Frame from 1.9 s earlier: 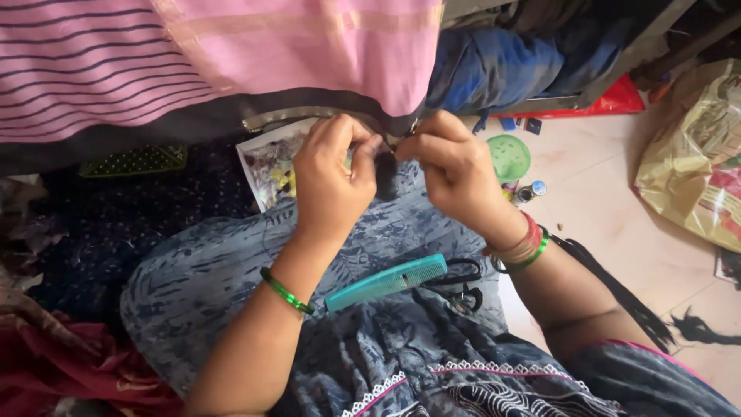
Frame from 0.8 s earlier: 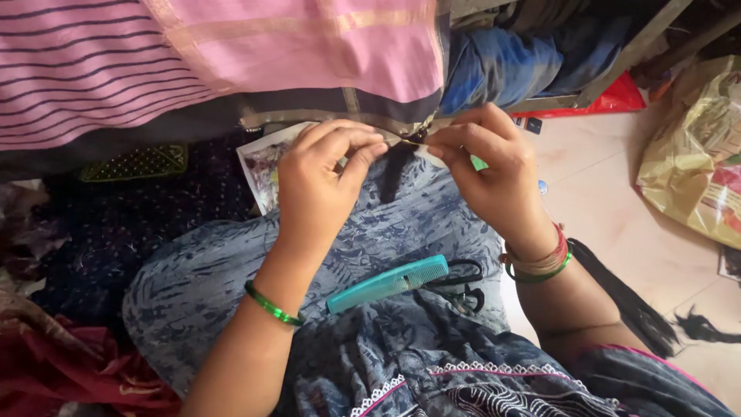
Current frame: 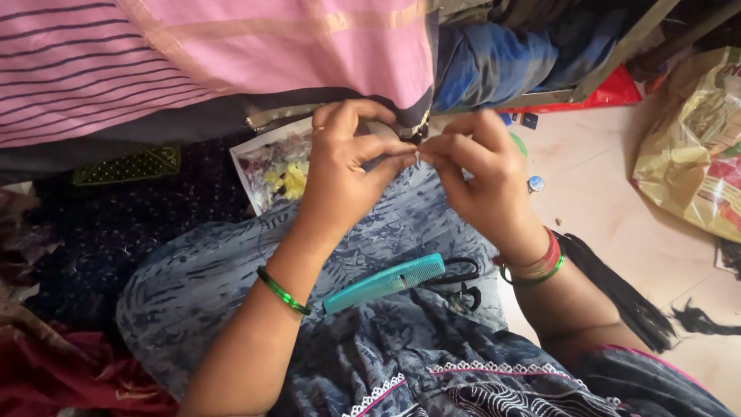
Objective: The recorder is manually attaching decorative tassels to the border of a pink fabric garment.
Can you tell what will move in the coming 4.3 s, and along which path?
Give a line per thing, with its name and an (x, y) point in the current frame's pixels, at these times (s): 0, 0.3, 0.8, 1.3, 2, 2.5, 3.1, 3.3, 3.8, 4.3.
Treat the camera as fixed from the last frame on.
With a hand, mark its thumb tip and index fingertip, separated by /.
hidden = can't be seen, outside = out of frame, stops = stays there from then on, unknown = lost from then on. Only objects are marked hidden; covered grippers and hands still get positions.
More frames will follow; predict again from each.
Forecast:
pink saree with black and gold border: (261, 64) (252, 60) (245, 60) (253, 68) (262, 77) (256, 75) (261, 64) (256, 64) (239, 64) (250, 68)
black-handled scissors: (448, 283) (448, 283) (448, 283) (448, 283) (448, 283) (448, 283) (491, 266) (521, 257) (454, 196) (495, 176)
black thread bundle with needle: (376, 166) (379, 183) (373, 179) (366, 174) (397, 181) (368, 175) (364, 117) (371, 160) (368, 161) (368, 155)
left hand: (410, 158)/(405, 147) (389, 151)/(380, 147) (382, 157)/(374, 149) (401, 165)/(395, 160) (386, 148)/(379, 154) (398, 172)/(394, 172) (377, 130)/(369, 132) (369, 122)/(365, 127) (354, 140)/(354, 140) (381, 112)/(384, 112)
right hand: (431, 156)/(425, 148) (409, 142)/(402, 100) (397, 152)/(382, 135) (430, 153)/(430, 145) (435, 154)/(446, 150) (415, 223)/(407, 218) (535, 281)/(516, 264) (552, 288)/(531, 264) (492, 250)/(501, 241) (524, 232)/(532, 210)

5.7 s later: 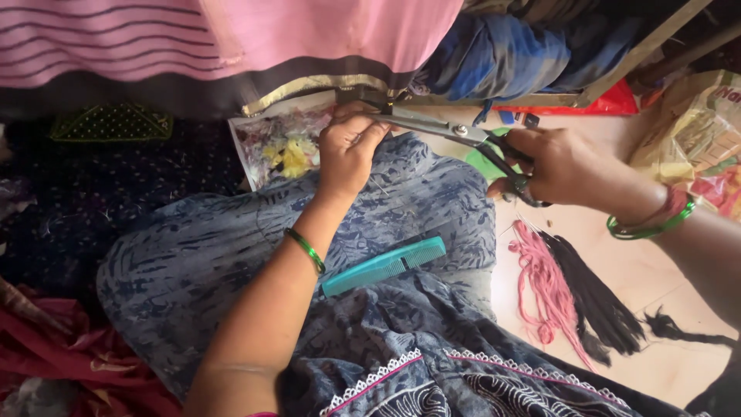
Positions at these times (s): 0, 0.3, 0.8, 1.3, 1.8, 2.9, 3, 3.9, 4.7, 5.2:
pink saree with black and gold border: (272, 37) (273, 30) (275, 22) (275, 22) (275, 22) (286, 24) (274, 26) (262, 47) (295, 48) (295, 48)
black-handled scissors: (461, 132) (454, 142) (445, 225) (390, 203) (431, 228) stops
black thread bundle with needle: (370, 102) (366, 107) (351, 137) (415, 189) (342, 165) (553, 195) (528, 196) (492, 215) (197, 266) (220, 266)
left hand: (384, 123)/(392, 124) (380, 124)/(390, 124) (353, 118)/(365, 124) (429, 146)/(449, 158) (313, 145)/(314, 135) (406, 78)/(408, 81) (397, 70)/(407, 98) (396, 119)/(387, 97) (100, 310)/(109, 303) (275, 207)/(278, 199)
right hand: (495, 190)/(508, 150) (485, 197)/(512, 174) (466, 262)/(472, 243) (392, 240)/(387, 216) (415, 171)/(409, 167) (617, 141)/(619, 147) (622, 147)/(623, 153) (544, 173)/(548, 170) (345, 227)/(342, 209) (509, 230)/(510, 224)

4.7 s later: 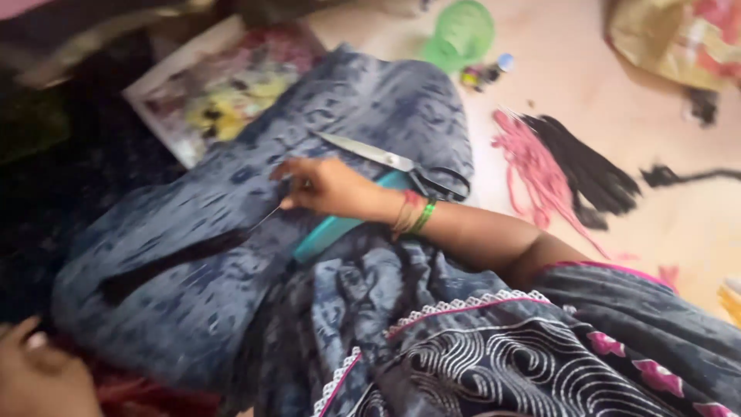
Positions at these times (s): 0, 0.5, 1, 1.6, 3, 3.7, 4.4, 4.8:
teal comb: (338, 225) (338, 225) (338, 225) (338, 225) (338, 225) (338, 225) (346, 228) (420, 158)
black thread bundle with needle: (176, 261) (199, 260) stops
pink thread bundle with needle: hidden hidden hidden (545, 93) (336, 134) (333, 153) hidden hidden
left hand: (65, 345)/(74, 335) (198, 198)/(198, 189) (205, 199)/(204, 190) (186, 218)/(184, 212) (346, 149)/(346, 146) (326, 171)/(329, 161) (213, 150)/(210, 144) (430, 118)/(440, 116)
right hand: (292, 197)/(283, 177) (495, 143)/(495, 135) (519, 105)/(520, 107) (578, 66)/(576, 69) (351, 121)/(347, 112) (351, 150)/(347, 134) (371, 229)/(366, 213) (446, 170)/(444, 159)

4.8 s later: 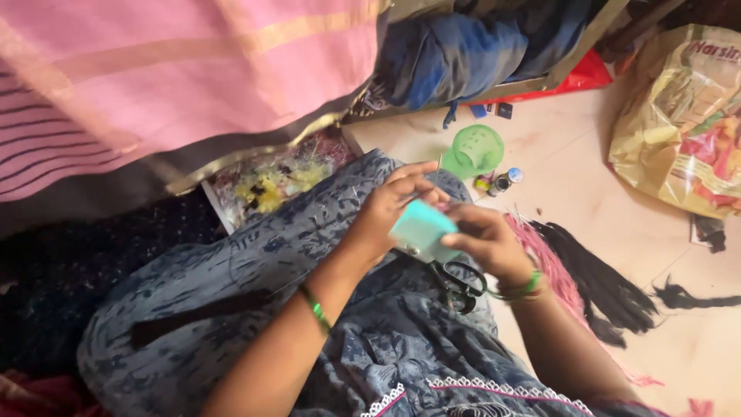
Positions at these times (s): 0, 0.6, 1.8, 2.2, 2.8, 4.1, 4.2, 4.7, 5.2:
teal comb: (423, 232) (471, 203) (454, 203) (470, 185) (442, 201) (443, 204) (458, 194) (491, 187) (365, 299)
pink thread bundle with needle: hidden (458, 214) (437, 216) (436, 213) (428, 214) (423, 204) (424, 204) (402, 213) (389, 217)
left hand: (432, 199)/(440, 197) (451, 218)/(452, 219) (415, 224)/(413, 229) (416, 228)/(415, 232) (411, 225)/(414, 227) (400, 221)/(400, 222) (399, 220)/(398, 223) (375, 209)/(375, 212) (384, 220)/(381, 204)
right hand: (445, 245)/(444, 234) (488, 230)/(490, 218) (485, 217)/(488, 211) (473, 214)/(481, 204) (467, 228)/(469, 215) (480, 226)/(475, 212) (481, 223)/(478, 208) (494, 215)/(497, 203) (395, 214)/(387, 198)

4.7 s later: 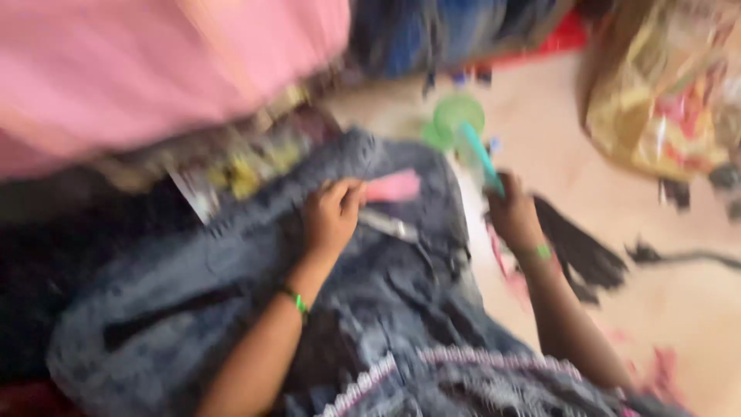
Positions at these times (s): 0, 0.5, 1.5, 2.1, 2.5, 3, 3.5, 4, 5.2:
pink saree with black and gold border: (174, 70) (174, 70) (154, 48) (142, 51) (136, 49) (132, 50) (158, 39) (174, 39) (164, 50)
teal comb: (483, 160) (345, 307) stops
pink thread bundle with needle: (390, 188) (378, 194) (357, 158) (353, 161) (350, 166) (351, 183) (333, 175) (352, 193) (356, 124)
left hand: (362, 184)/(361, 187) (373, 197)/(370, 179) (302, 90)/(328, 91) (337, 143)/(342, 144) (328, 157)/(333, 147) (333, 159)/(341, 165) (324, 145)/(332, 135) (366, 144)/(375, 147) (344, 109)/(370, 124)
right hand: (483, 188)/(487, 176) (385, 190)/(376, 172) (370, 123)/(360, 109) (375, 141)/(361, 139) (376, 153)/(354, 142) (356, 159)/(350, 148) (470, 164)/(456, 120) (395, 140)/(391, 111) (403, 58)/(421, 56)

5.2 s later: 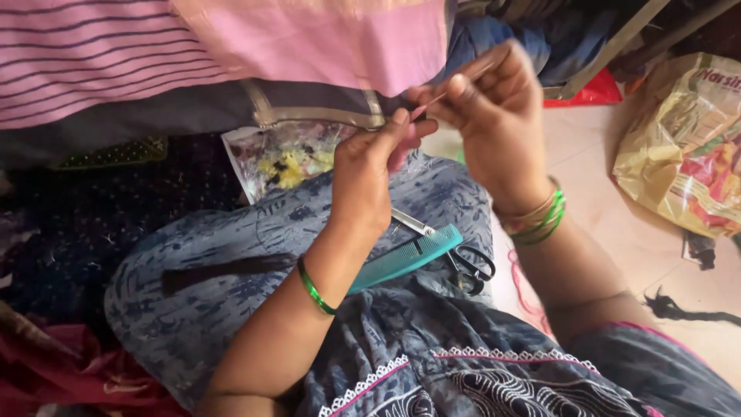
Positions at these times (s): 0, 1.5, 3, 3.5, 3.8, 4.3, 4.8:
pink saree with black and gold border: (266, 52) (244, 47) (274, 39) (281, 40) (277, 41) (276, 42) (275, 47)
teal comb: (404, 257) (404, 257) (412, 193) (476, 140) (466, 143) (464, 174) (449, 200)
pink thread bundle with needle: (411, 125) (368, 154) (372, 144) (377, 150) (366, 154) (377, 161) (376, 153)
left hand: (401, 113)/(420, 128) (368, 146)/(369, 156) (384, 120)/(386, 130) (387, 120)/(388, 139) (386, 122)/(384, 139) (384, 125)/(389, 132) (381, 118)/(391, 130)
right hand: (459, 74)/(474, 74) (381, 117)/(365, 136) (423, 220)/(394, 192) (453, 160)/(427, 147) (452, 157)/(427, 139) (449, 178)/(427, 167) (433, 215)/(418, 213)

